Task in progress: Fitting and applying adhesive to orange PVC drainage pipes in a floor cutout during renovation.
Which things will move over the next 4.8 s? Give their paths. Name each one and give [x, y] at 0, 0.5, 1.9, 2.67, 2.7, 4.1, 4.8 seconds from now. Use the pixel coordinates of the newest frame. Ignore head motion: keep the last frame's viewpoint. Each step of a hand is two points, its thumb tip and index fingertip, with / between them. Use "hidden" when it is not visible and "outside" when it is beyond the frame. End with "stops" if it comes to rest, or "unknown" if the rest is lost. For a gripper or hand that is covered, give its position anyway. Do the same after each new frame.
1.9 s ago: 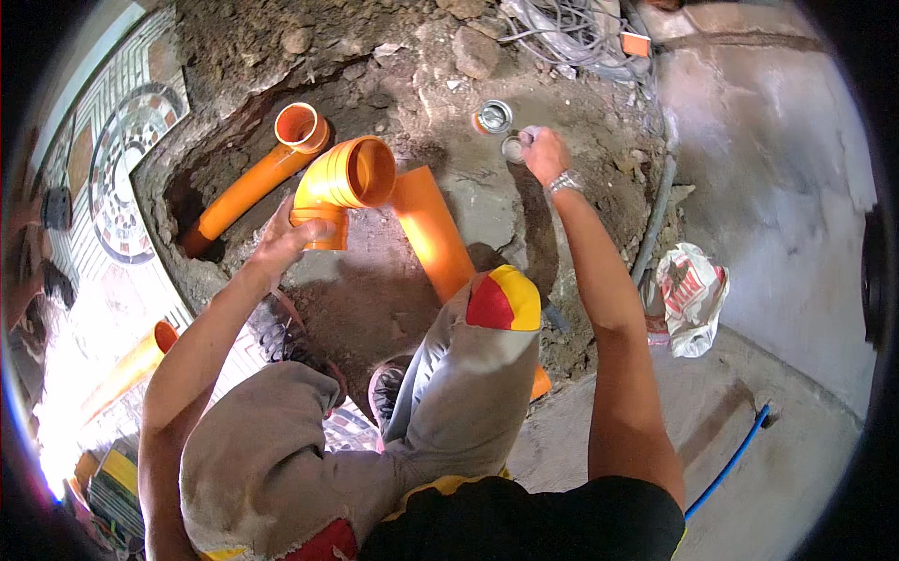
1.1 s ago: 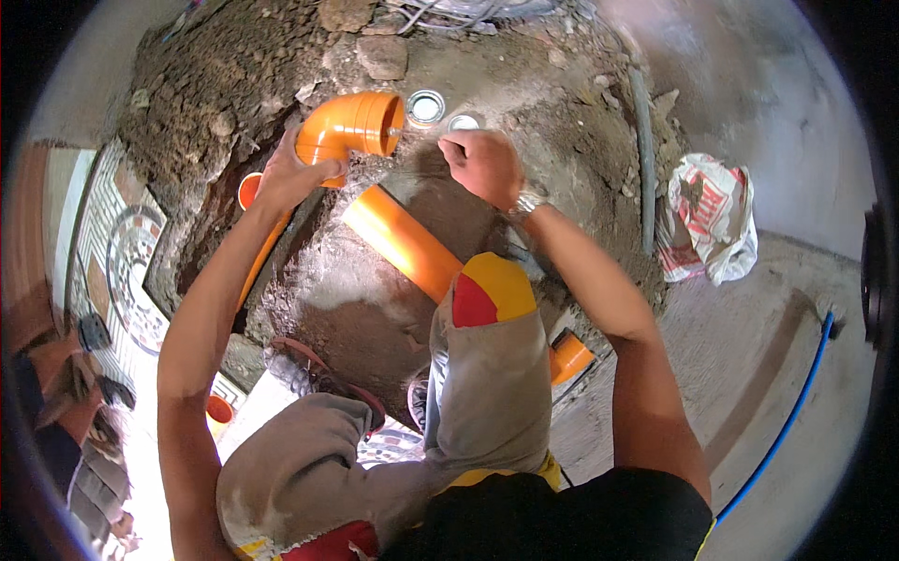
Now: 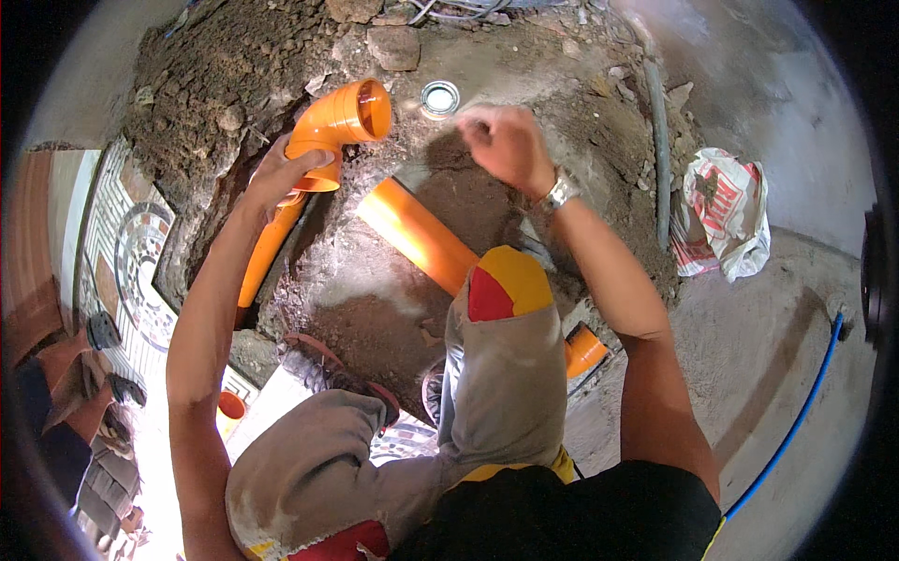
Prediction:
orange PVC elbow fitting: [332, 126] [329, 133] [337, 110] [331, 104] [338, 102] [347, 120] [363, 316]
thin adhesive applicator stick: [428, 114] [453, 103] [441, 94] [461, 95] [469, 96] [422, 85] [410, 115]
left hand: [326, 157]/[311, 144] [309, 148]/[312, 152] [311, 117]/[317, 122] [297, 87]/[300, 88] [300, 78]/[303, 83] [307, 99]/[315, 100] [363, 268]/[359, 273]
right hand: [462, 126]/[461, 132] [474, 117]/[478, 114] [468, 114]/[465, 110] [480, 106]/[482, 102] [484, 102]/[483, 97] [461, 96]/[452, 86] [554, 177]/[544, 181]

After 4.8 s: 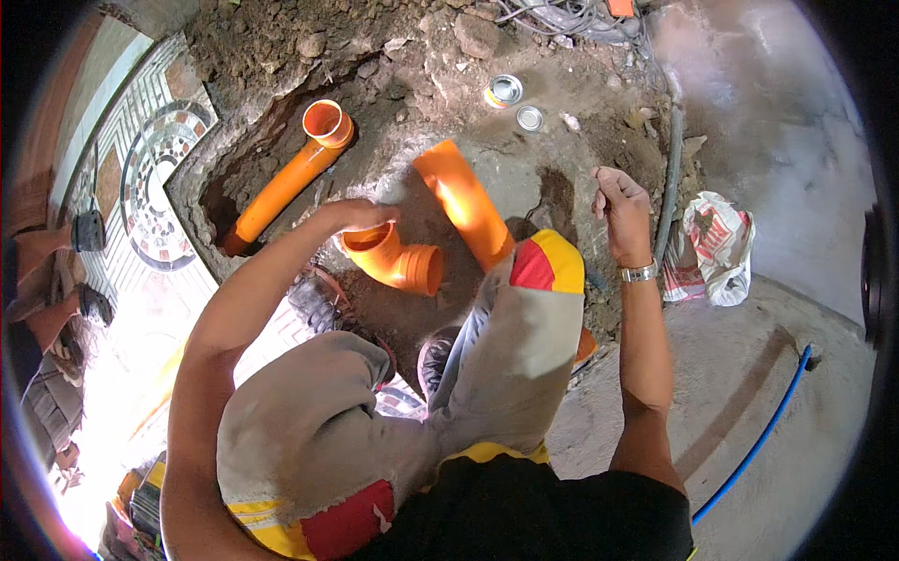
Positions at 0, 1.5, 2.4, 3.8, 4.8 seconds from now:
long orange PVC pipe with bent end: hidden [514, 248] [537, 219] stops
thin adhesive applicator stick: [499, 90] [505, 79] [475, 87] [485, 89] [467, 101]
left hand: [404, 214]/[390, 223] [483, 62]/[480, 62] [468, 67]/[469, 61] [467, 74]/[471, 74] [450, 77]/[459, 76]
right hand: [603, 172]/[592, 175] [504, 288]/[534, 239] [530, 266]/[560, 217] [540, 265]/[569, 226] [532, 272]/[562, 227]

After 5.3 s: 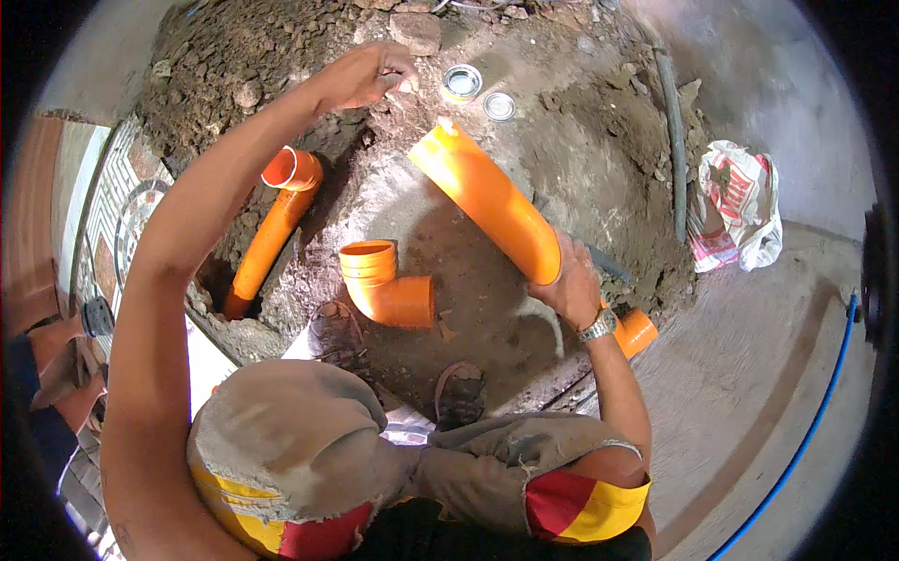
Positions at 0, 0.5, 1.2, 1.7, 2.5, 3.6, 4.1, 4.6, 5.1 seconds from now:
orange PVC elbow fitting: [381, 292] [381, 292] [381, 292] [381, 292] [381, 292] [320, 177] [304, 138] [332, 155] [330, 138]
long orange PVC pipe with bent end: [525, 238] [534, 237] [524, 239] [560, 234] [562, 234] [509, 281] [500, 288] [498, 286] [490, 282]
thin adhesive applicator stick: [427, 107] [414, 124] [435, 102] [445, 87] hidden [476, 86] stops
left hand: [403, 82]/[408, 79] [390, 97]/[399, 93] [399, 82]/[412, 76] [421, 82]/[422, 80] [427, 90]/[391, 80] [333, 148]/[310, 118] [319, 131]/[313, 110] [356, 133]/[321, 79] [345, 127]/[314, 59]
right hand: [536, 283]/[557, 226] [534, 286]/[561, 230] [534, 288]/[555, 231] [552, 281]/[582, 230] [560, 283]/[589, 238] [535, 336]/[555, 274] [508, 328]/[530, 270] [521, 340]/[540, 274] [515, 342]/[530, 272]

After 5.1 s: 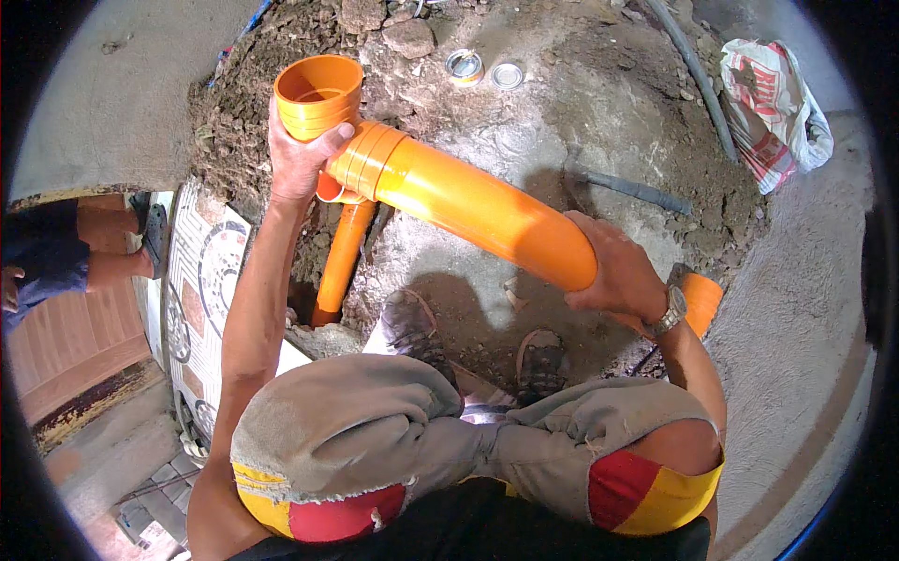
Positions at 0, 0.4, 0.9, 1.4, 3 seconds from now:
orange PVC elbow fitting: [334, 135] [344, 150] [368, 186] [378, 193] [363, 193]
long orange PVC pipe with bent end: [534, 236] [556, 228] [554, 243] [553, 246] [562, 235]
left hand: [351, 126]/[314, 85] [245, 107]/[332, 104] [331, 197]/[366, 145] [371, 226]/[376, 155] [373, 176]/[381, 176]
right hand: [574, 294]/[570, 216] [590, 276]/[592, 205] [587, 289]/[581, 220] [581, 289]/[575, 219] [744, 260]/[757, 250]

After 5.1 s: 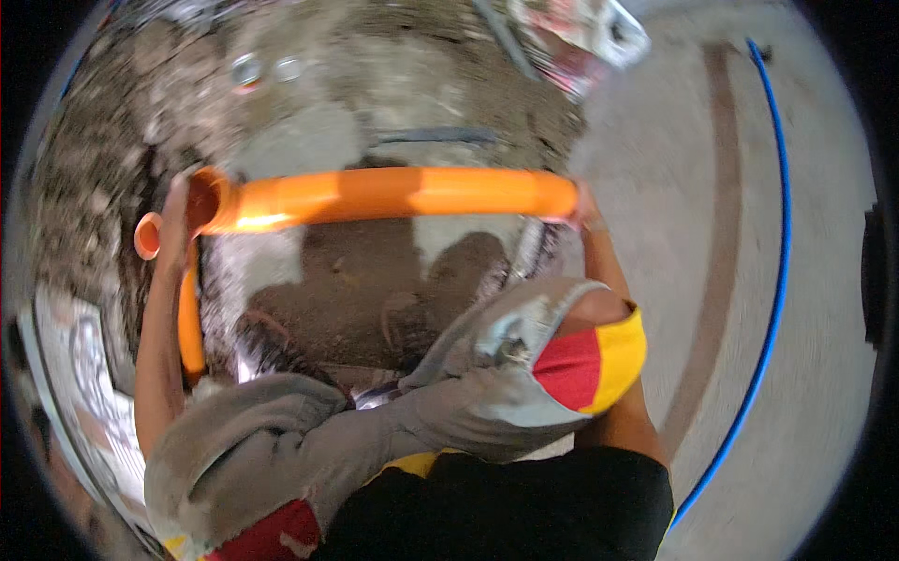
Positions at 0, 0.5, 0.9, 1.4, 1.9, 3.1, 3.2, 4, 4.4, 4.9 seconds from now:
orange PVC elbow fitting: [215, 202] [236, 191] [231, 198] [215, 230] [138, 175] [95, 290] [89, 287] [43, 260] hidden hidden
long orange PVC pipe with bent end: [407, 192] [385, 190] [392, 193] [373, 217] [328, 195] [251, 175] [250, 175] [259, 181] [224, 303] [261, 309]
left hand: [187, 175]/[207, 165] [194, 176]/[209, 169] [177, 193]/[197, 165] [182, 213]/[200, 226] [291, 204]/[298, 174] [172, 201]/[181, 191] [171, 201]/[181, 193] [141, 190]/[155, 168] [151, 377]/[129, 287] [196, 295]/[210, 216]
right hand: [573, 184]/[553, 181] [463, 210]/[459, 155] [452, 214]/[424, 166] [415, 234]/[371, 204] [344, 197]/[325, 198] [434, 131]/[440, 65] [432, 136]/[440, 69] [436, 184]/[449, 124] [455, 253]/[450, 199] [461, 255]/[447, 205]

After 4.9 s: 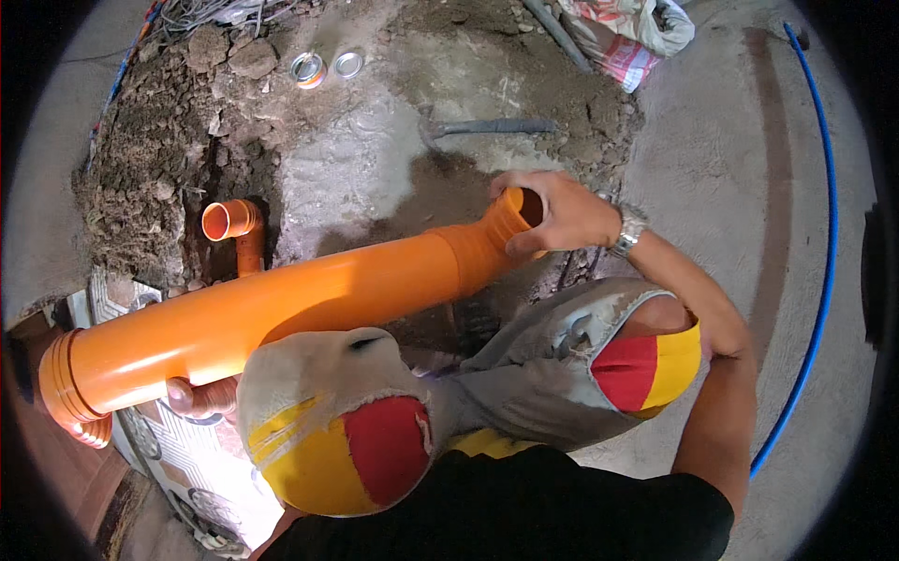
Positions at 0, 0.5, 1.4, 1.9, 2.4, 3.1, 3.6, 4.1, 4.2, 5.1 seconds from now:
orange PVC elbow fitting: [67, 390] [91, 414] [99, 312] [193, 225] [201, 228] [199, 227] [207, 217] [187, 229] [194, 229] [152, 231]
long orange PVC pipe with bent end: [316, 297] [325, 303] [277, 151] [320, 111] [328, 110] [332, 116] [355, 99] [353, 136] [353, 142] [367, 220]
left hand: [250, 285]/[264, 210] [231, 291]/[247, 220] [193, 214]/[204, 178] [264, 151]/[273, 130] [265, 154]/[278, 133] [267, 161]/[281, 141] [264, 154]/[282, 142] [253, 175]/[260, 170] [254, 174]/[263, 165] [211, 209]/[220, 198]
right hand: [519, 243]/[504, 192] [528, 244]/[505, 191] [530, 76]/[527, 21] [501, 46]/[499, 2] [496, 42]/outside [499, 55]/[494, 9] [483, 54]/[480, 8] [527, 103]/[530, 53] [522, 109]/[525, 61] [486, 204]/[507, 204]

